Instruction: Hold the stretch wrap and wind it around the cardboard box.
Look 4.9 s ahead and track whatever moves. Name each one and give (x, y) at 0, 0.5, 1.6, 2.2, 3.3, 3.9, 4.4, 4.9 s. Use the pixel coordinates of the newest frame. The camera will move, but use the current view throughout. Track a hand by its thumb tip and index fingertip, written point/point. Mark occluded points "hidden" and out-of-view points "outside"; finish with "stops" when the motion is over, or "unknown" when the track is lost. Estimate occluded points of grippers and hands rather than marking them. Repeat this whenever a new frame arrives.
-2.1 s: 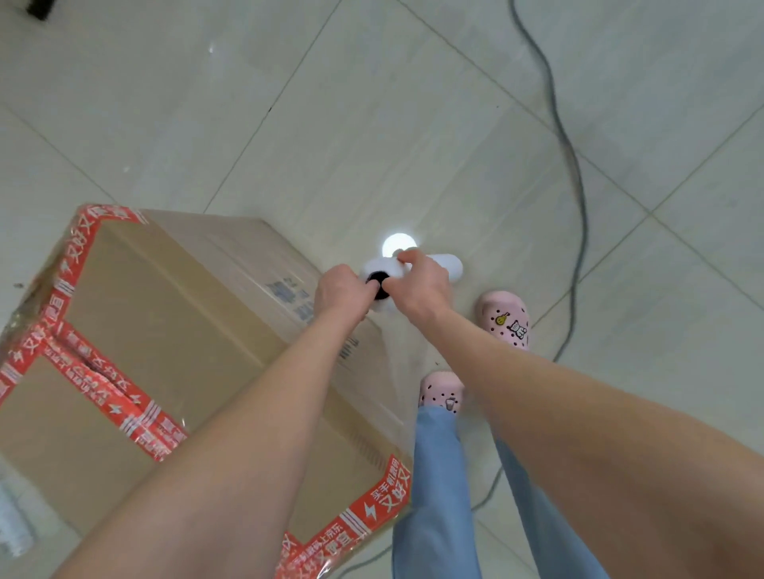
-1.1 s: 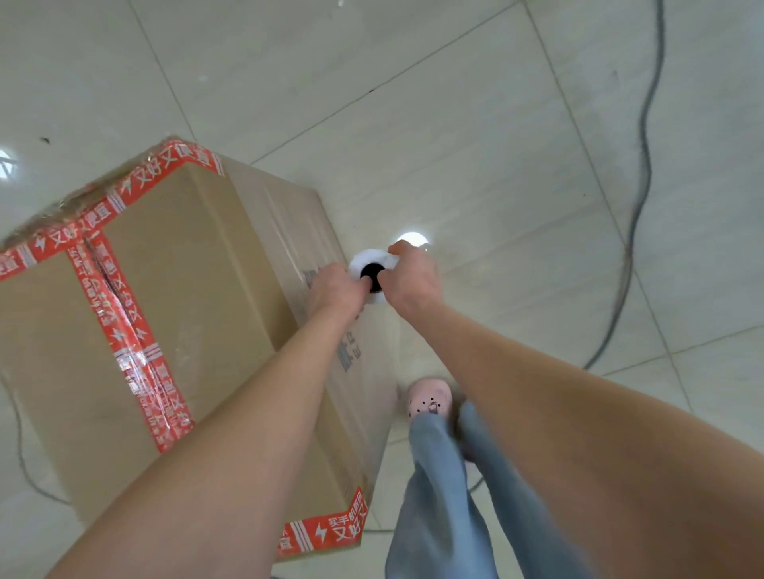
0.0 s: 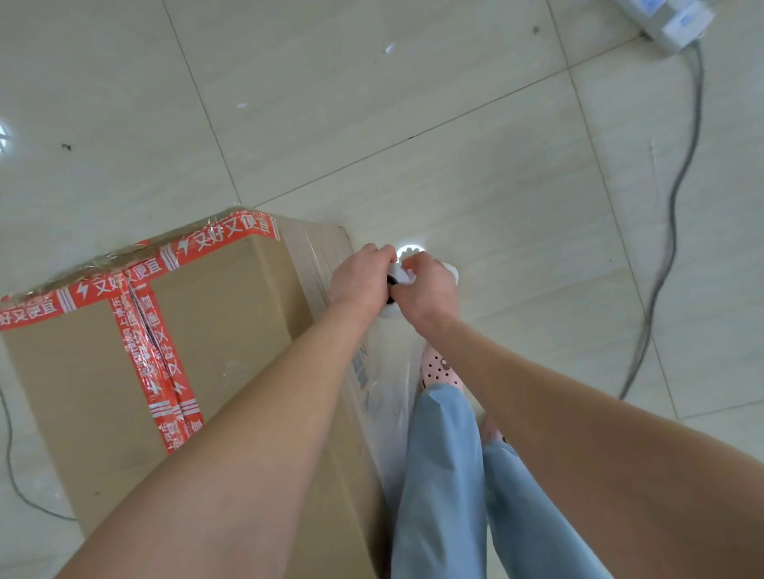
roll of clear stretch wrap: (396, 288) (382, 237) (340, 176) (309, 146) (222, 151) (190, 152) (170, 140) (152, 140)
left hand: (384, 273)/(388, 260) (365, 235)/(357, 245) (326, 181)/(315, 192) (288, 148)/(284, 146) (201, 148)/(202, 146) (181, 156)/(178, 169) (153, 147)/(151, 151) (136, 142)/(135, 140)
right hand: (393, 283)/(403, 262) (388, 236)/(413, 218) (346, 172)/(355, 160) (303, 146)/(333, 133) (216, 143)/(235, 125) (187, 137)/(199, 122) (161, 125)/(169, 114) (143, 128)/(145, 123)

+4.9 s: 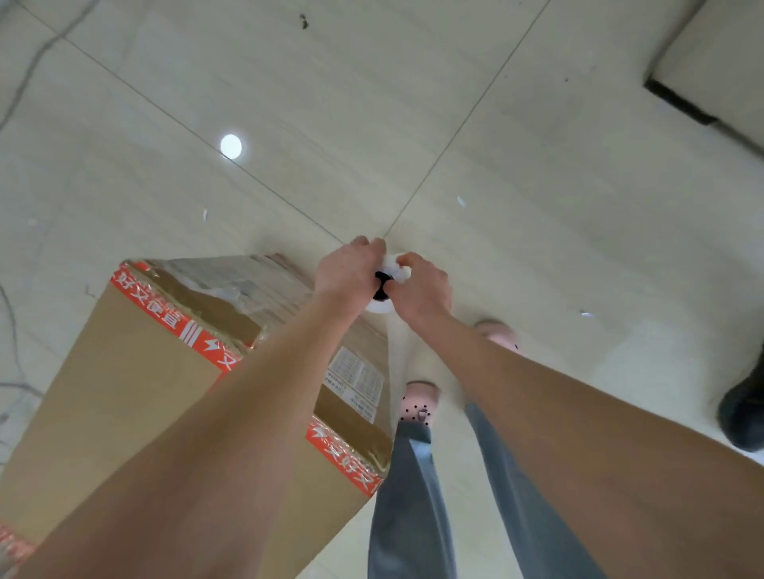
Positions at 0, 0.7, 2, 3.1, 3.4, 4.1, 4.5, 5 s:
roll of clear stretch wrap: (384, 284) (318, 253) (248, 221) (182, 194) (152, 204) (137, 221) (117, 216) (118, 214)
left hand: (372, 268)/(372, 254) (310, 256)/(303, 269) (231, 212)/(236, 201) (165, 198)/(163, 195) (142, 213)/(142, 224) (125, 228)/(141, 226) (102, 221)/(117, 221) (93, 213)/(88, 199)
right hand: (390, 283)/(394, 260) (325, 245)/(333, 235) (236, 208)/(249, 192) (177, 181)/(181, 172) (135, 193)/(156, 180) (120, 218)/(146, 197) (109, 209)/(125, 191) (111, 209)/(129, 193)

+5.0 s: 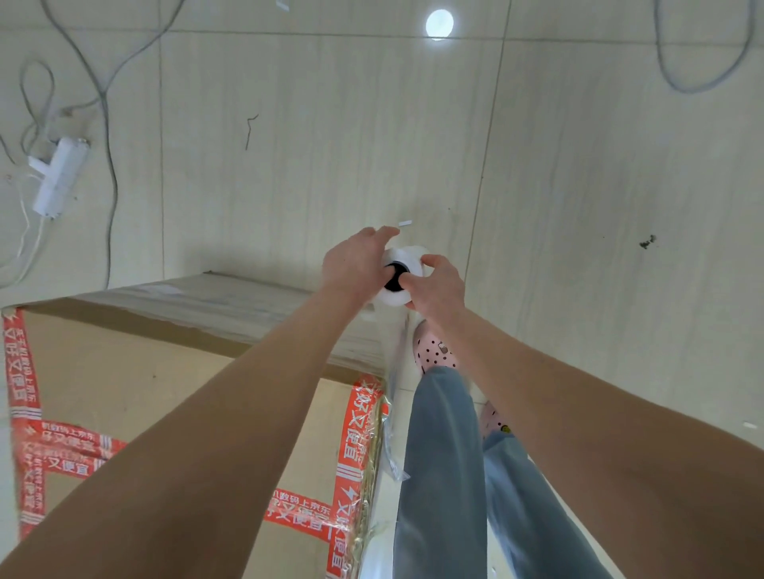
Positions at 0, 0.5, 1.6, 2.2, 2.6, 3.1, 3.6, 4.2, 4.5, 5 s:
roll of clear stretch wrap: (396, 276) (380, 256) (340, 205) (306, 199) (289, 183) (226, 190) (166, 223) (160, 243) (150, 238) (116, 230)
left hand: (386, 260)/(392, 227) (367, 252)/(350, 259) (331, 209)/(321, 226) (290, 201)/(279, 204) (281, 184)/(266, 182) (210, 198)/(216, 197) (160, 231)/(160, 237) (144, 244)/(150, 236) (131, 246)/(143, 238) (112, 241)/(125, 241)
right hand: (401, 277)/(419, 257) (389, 244)/(399, 227) (348, 195)/(354, 178) (311, 172)/(319, 162) (287, 166)/(287, 152) (223, 179)/(229, 165) (165, 215)/(172, 213) (149, 228)/(155, 219) (131, 233)/(152, 208) (99, 216)/(107, 208)

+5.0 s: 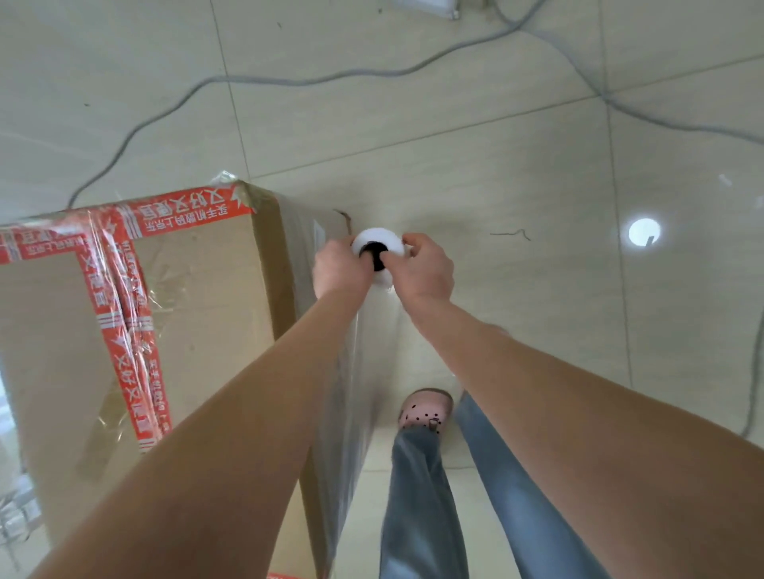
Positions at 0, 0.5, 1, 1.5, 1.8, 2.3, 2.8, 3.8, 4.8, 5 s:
roll of clear stretch wrap: (376, 255) (407, 259) (373, 235) (379, 209) (356, 182) (354, 163) (321, 123) (253, 108) (213, 76) (181, 76)
left hand: (362, 251)/(365, 251) (384, 252)/(389, 258) (356, 234)/(357, 245) (361, 194)/(370, 189) (341, 178)/(333, 182) (335, 147)/(351, 150) (305, 124)/(300, 123) (236, 107)/(233, 110) (189, 75)/(191, 80) (164, 81)/(167, 87)
right hand: (388, 252)/(397, 236) (418, 258)/(411, 246) (386, 226)/(378, 211) (385, 202)/(386, 181) (362, 176)/(385, 156) (357, 154)/(357, 136) (320, 126)/(336, 121) (249, 94)/(282, 86) (206, 58)/(211, 54) (174, 62)/(197, 56)

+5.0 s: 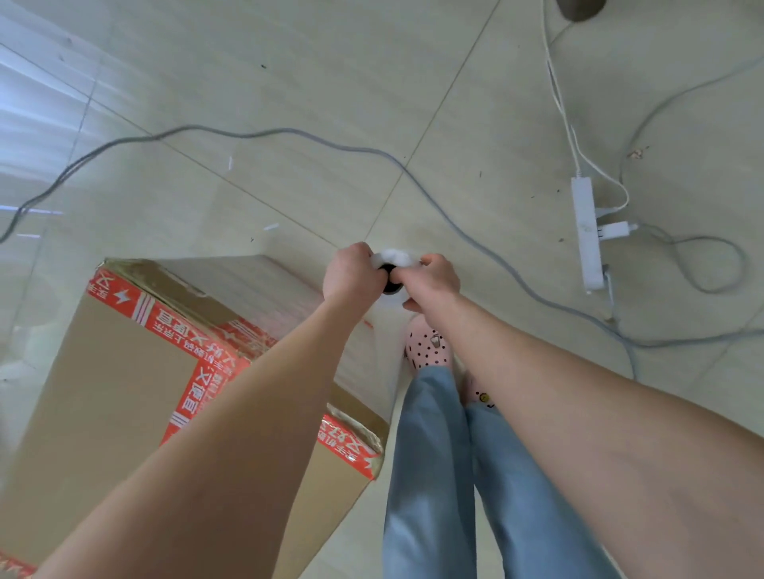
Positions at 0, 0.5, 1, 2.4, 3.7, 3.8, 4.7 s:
roll of clear stretch wrap: (390, 277) (339, 256) (335, 247) (264, 191) (169, 173) (150, 171) (112, 199)
left hand: (374, 271)/(371, 270) (329, 260)/(315, 263) (315, 239)/(313, 233) (254, 197)/(254, 192) (155, 171)/(152, 178) (138, 179)/(133, 185) (104, 212)/(114, 217)
right hand: (396, 276)/(414, 261) (345, 247)/(350, 234) (334, 238)/(349, 217) (264, 182)/(266, 174) (154, 155)/(154, 149) (140, 151)/(141, 145) (95, 188)/(109, 179)

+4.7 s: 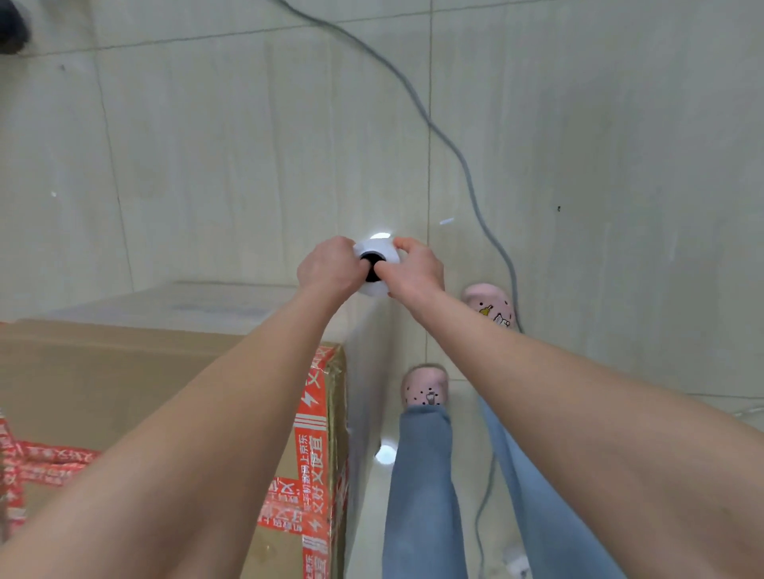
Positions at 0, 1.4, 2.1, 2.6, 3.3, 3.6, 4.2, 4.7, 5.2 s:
roll of clear stretch wrap: (375, 265) (295, 243) (247, 225) (228, 220) (163, 209) (153, 214) (121, 236) (68, 233) (62, 255)
left hand: (357, 261)/(356, 268) (283, 247)/(280, 262) (230, 228)/(226, 234) (209, 222)/(208, 203) (147, 212)/(139, 210) (131, 216)/(132, 217) (107, 240)/(103, 238) (68, 252)/(58, 256) (37, 257)/(40, 253)
right hand: (379, 263)/(390, 240) (293, 229)/(299, 204) (242, 210)/(246, 192) (224, 211)/(220, 198) (154, 196)/(151, 190) (138, 201)/(139, 196) (108, 232)/(109, 223) (60, 225)/(63, 215) (55, 249)/(55, 247)

